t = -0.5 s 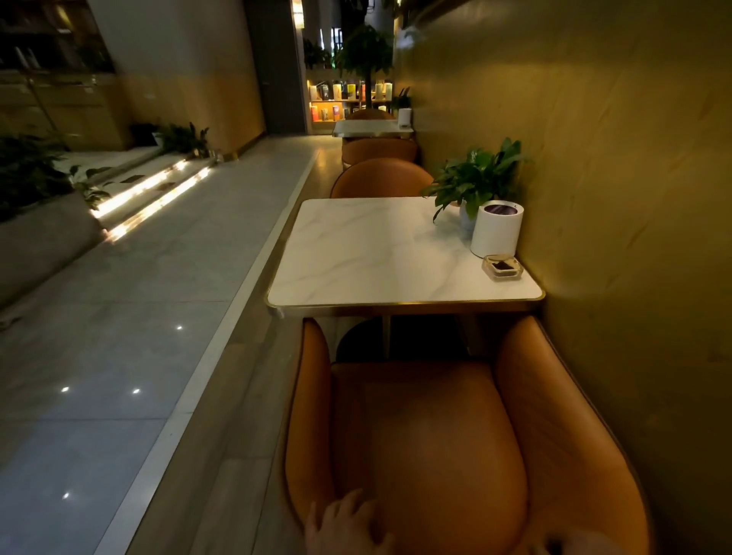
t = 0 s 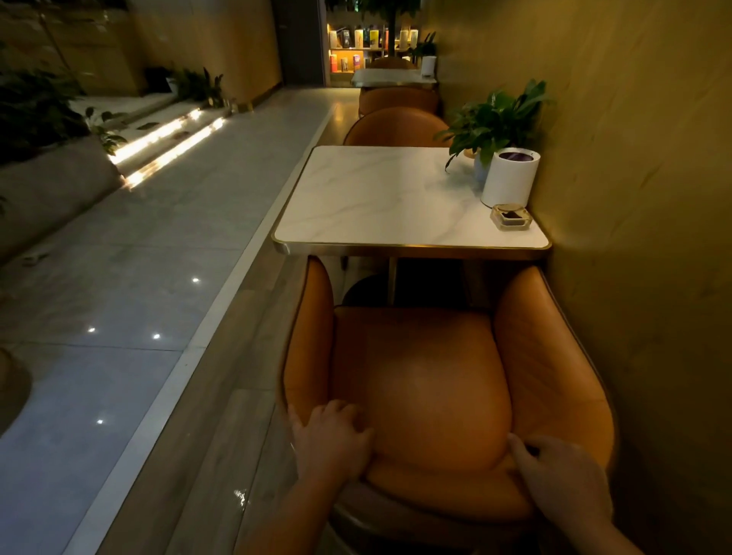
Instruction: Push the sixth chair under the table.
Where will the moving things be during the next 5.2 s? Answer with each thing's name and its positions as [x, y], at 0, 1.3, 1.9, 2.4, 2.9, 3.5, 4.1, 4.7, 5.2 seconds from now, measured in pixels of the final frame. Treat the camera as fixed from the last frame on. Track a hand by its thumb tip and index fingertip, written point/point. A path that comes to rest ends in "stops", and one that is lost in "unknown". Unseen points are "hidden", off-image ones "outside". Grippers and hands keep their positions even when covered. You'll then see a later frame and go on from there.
left hand: [372, 418]/[362, 401] [370, 415]/[368, 404] [373, 427]/[374, 425] [366, 432]/[373, 439] [371, 435]/[369, 439] [369, 428]/[363, 452] [373, 417]/[375, 418] [371, 404]/[360, 386] [374, 407]/[361, 391]
right hand: [505, 435]/[515, 462] [498, 440]/[523, 481] [581, 443]/[593, 428] [578, 433]/[583, 428] [583, 431]/[590, 428] [578, 430]/[585, 435] [578, 425]/[591, 425] [569, 415]/[577, 418] [568, 413]/[577, 408]

